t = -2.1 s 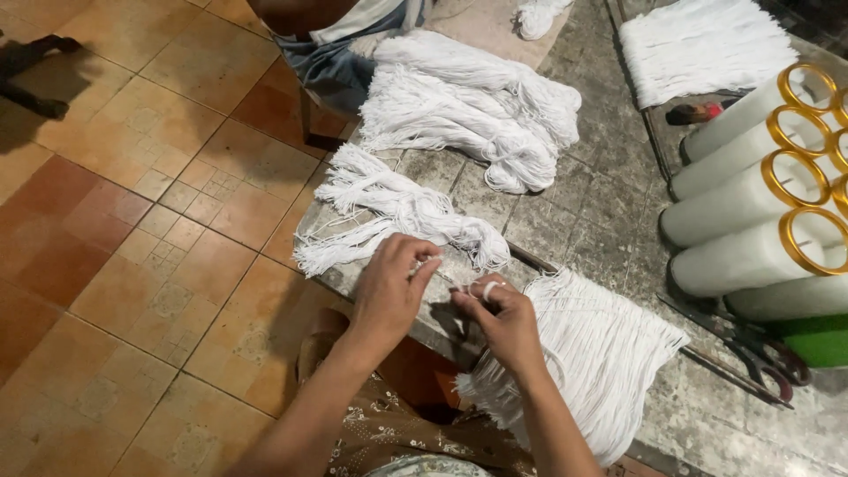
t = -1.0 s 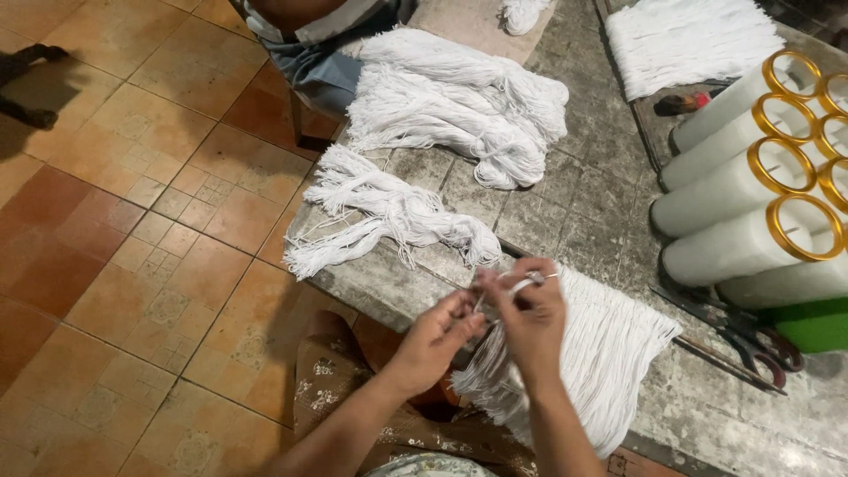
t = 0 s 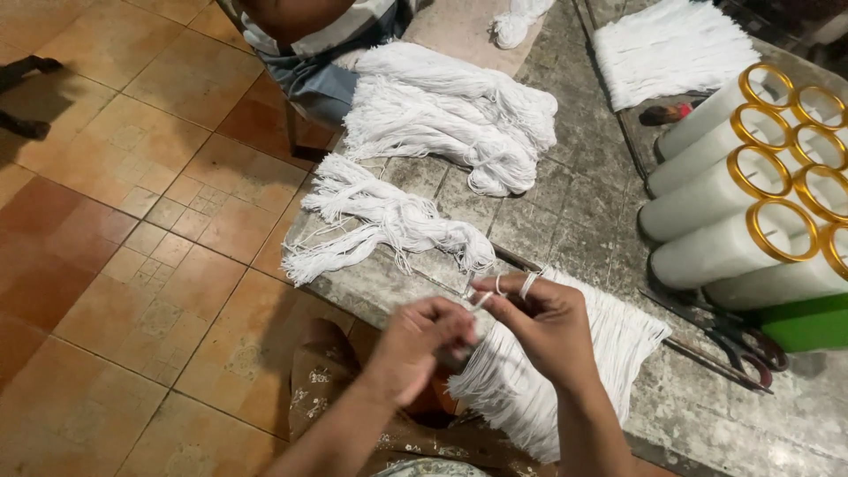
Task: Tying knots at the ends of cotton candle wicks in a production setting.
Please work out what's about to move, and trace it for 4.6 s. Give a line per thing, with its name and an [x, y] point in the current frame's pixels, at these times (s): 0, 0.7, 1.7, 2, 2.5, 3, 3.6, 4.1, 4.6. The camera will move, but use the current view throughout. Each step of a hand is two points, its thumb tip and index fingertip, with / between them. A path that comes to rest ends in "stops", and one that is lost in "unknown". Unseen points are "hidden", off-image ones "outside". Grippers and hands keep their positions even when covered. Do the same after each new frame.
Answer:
bunch of knotted white wicks: [527, 286] [557, 323] [541, 309] [526, 313] [530, 312] [537, 321] [507, 315] [536, 325] [523, 337]
white cotton wick strand: [478, 303] [462, 328] [512, 310] [495, 311] [490, 311] [505, 320] hidden hidden hidden
left hand: [465, 320]/[467, 325] [504, 322]/[513, 312] [504, 315]/[505, 302] [485, 300]/[486, 305] [474, 304]/[479, 315] [499, 329]/[494, 348] [484, 294]/[488, 297] [471, 332]/[472, 334] [475, 357]/[464, 381]
right hand: [484, 303]/[481, 286] [514, 331]/[518, 326] [518, 311]/[516, 314] [510, 311]/[505, 325] [505, 311]/[499, 323] [492, 314]/[504, 312] [498, 330]/[505, 340] [592, 286]/[564, 267] [596, 291]/[567, 294]

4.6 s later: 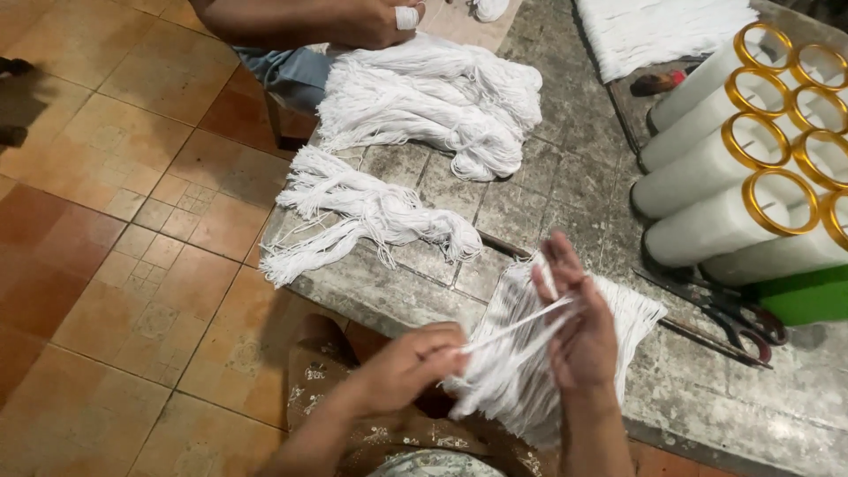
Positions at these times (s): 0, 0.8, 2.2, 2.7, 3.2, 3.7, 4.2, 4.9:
bunch of knotted white wicks: [510, 329] [615, 318] [581, 314] [579, 347] [526, 332] stops
white cotton wick strand: hidden hidden [504, 280] [511, 277] [421, 275] stops
left hand: [461, 352]/[451, 377] [401, 237]/[400, 246] [458, 242]/[476, 231] [405, 283]/[418, 269] [409, 284]/[406, 277] [407, 286]/[401, 283] [394, 285]/[388, 286] [403, 291]/[393, 287]
right hand: [585, 277]/[554, 282] [652, 296]/[634, 328] [519, 342]/[524, 338] [611, 274]/[622, 269] [426, 293]/[432, 273] [424, 286]/[433, 284] stops

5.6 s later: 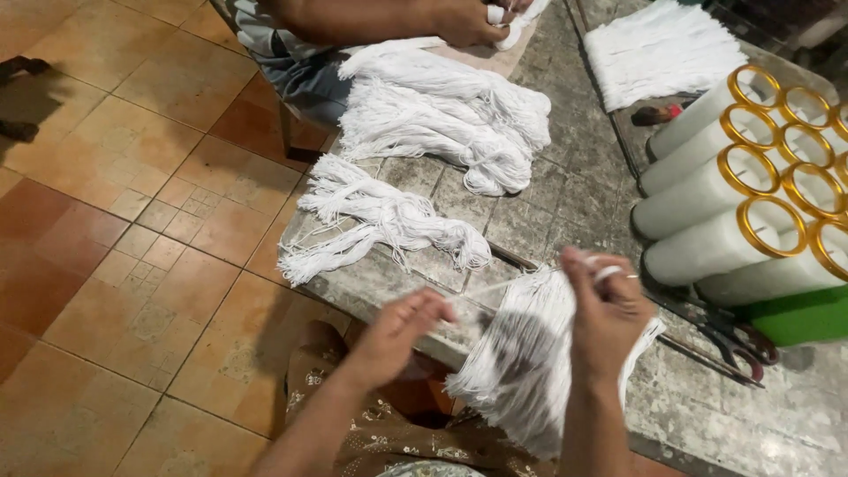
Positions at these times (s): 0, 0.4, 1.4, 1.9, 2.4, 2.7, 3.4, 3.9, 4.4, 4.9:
bunch of knotted white wicks: [603, 276] [596, 327] [514, 347] [568, 315] [503, 376] [495, 367] [512, 354] [558, 318] [512, 325] [538, 314]
white cotton wick strand: [497, 285] [511, 278] [442, 323] [528, 323] [517, 323] [512, 316] [500, 318] [511, 320] hidden hidden
left hand: [436, 303]/[453, 314] [416, 270]/[414, 268] [494, 323]/[501, 318] [528, 356]/[519, 343] [514, 328]/[515, 313] [503, 322]/[498, 322] [485, 302]/[484, 311] [504, 332]/[495, 343] [502, 290]/[518, 291] [509, 326]/[493, 308]
right hand: [561, 258]/[568, 290] [636, 270]/[630, 281] [523, 340]/[525, 327] [522, 319]/[529, 309] [518, 328]/[515, 325] [516, 318]/[514, 326] [529, 314]/[518, 322] [512, 321]/[516, 317] [522, 324]/[508, 320] [603, 289]/[538, 252]

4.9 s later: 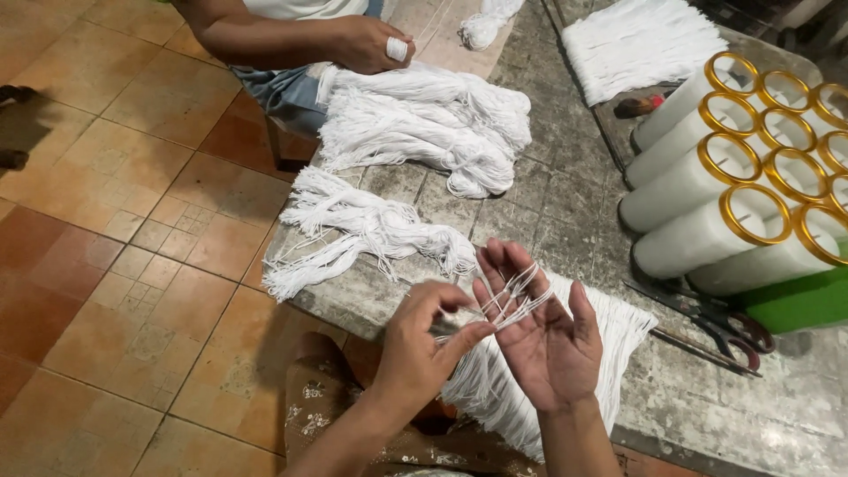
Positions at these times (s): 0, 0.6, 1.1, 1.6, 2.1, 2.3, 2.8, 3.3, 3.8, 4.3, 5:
bunch of knotted white wicks: [510, 313] [582, 336] [529, 332] [602, 349] [613, 283] [564, 349] [522, 330] [527, 336] [528, 336] [480, 295] [489, 316]
white cotton wick strand: hidden hidden [440, 251] [486, 293] [509, 277] [487, 291] [423, 297] [424, 294] [417, 287] [447, 307] [466, 300]
left hand: [485, 327]/[470, 309] [429, 284]/[429, 277] [428, 244]/[434, 237] [419, 237]/[429, 221] [443, 296]/[468, 279] [388, 288]/[398, 271] [414, 310]/[408, 304] [412, 298]/[403, 300] [400, 281]/[395, 278] [432, 313]/[431, 312] [465, 309]/[466, 302]
right hand: [572, 284]/[508, 250] [747, 336]/[730, 326] [444, 257]/[455, 253] [527, 324]/[527, 327] [566, 282]/[570, 276] [603, 278]/[603, 277] [434, 305]/[438, 293] [437, 305]/[444, 303] [439, 307]/[448, 304] [439, 348]/[446, 314] [465, 323]/[459, 316]

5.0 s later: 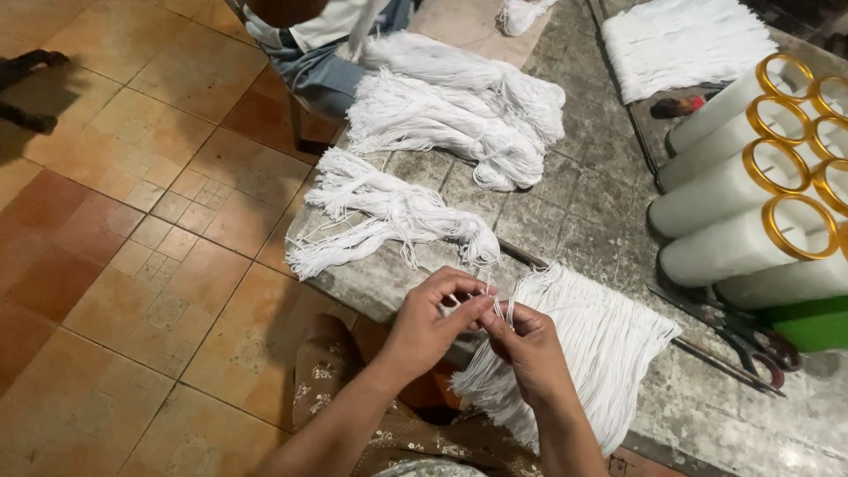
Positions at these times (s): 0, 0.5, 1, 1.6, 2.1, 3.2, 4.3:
bunch of knotted white wicks: [509, 313] [509, 317] [511, 316] [672, 301] [649, 304] [546, 299] [562, 307]
white cotton wick strand: [488, 294] [492, 298] [488, 291] [542, 280] [513, 269] [488, 320] [528, 304]
left hand: [488, 303]/[488, 297] [486, 296]/[491, 290] [482, 291]/[493, 282] [426, 284]/[431, 282] [400, 257]/[400, 249] [475, 328]/[481, 321] [520, 305]/[513, 305]
right hand: [484, 318]/[478, 310] [486, 322]/[478, 313] [486, 321]/[480, 317] [646, 273]/[641, 301] [622, 278]/[627, 315] [483, 317]/[480, 306] [527, 307]/[530, 303]

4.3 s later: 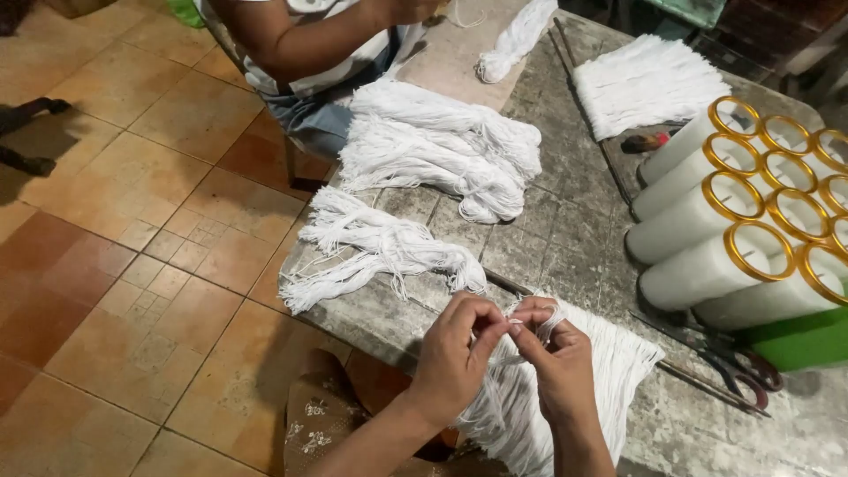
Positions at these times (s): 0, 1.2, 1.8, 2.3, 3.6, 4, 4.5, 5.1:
bunch of knotted white wicks: [546, 325] [491, 372] [501, 326] [508, 325] [554, 331] [558, 321] [564, 305] [563, 348]
white cotton wick strand: [513, 322] [492, 323] hidden hidden hidden hidden hidden hidden
white cotton wick strand: hidden hidden hidden hidden [468, 283] [489, 302] [519, 320] [511, 301]
left hand: [504, 322]/[499, 322] [481, 309]/[486, 316] [492, 320]/[499, 309] [482, 348]/[487, 354] [457, 273]/[466, 266] [451, 263]/[462, 249] [499, 327]/[514, 323] [410, 310]/[413, 314]
right hand: [513, 326]/[516, 321] [522, 317]/[513, 334] [493, 336]/[491, 335] [555, 293]/[519, 272] [468, 297]/[478, 295] [536, 400]/[547, 400] [537, 305]/[538, 303] [623, 298]/[627, 300]

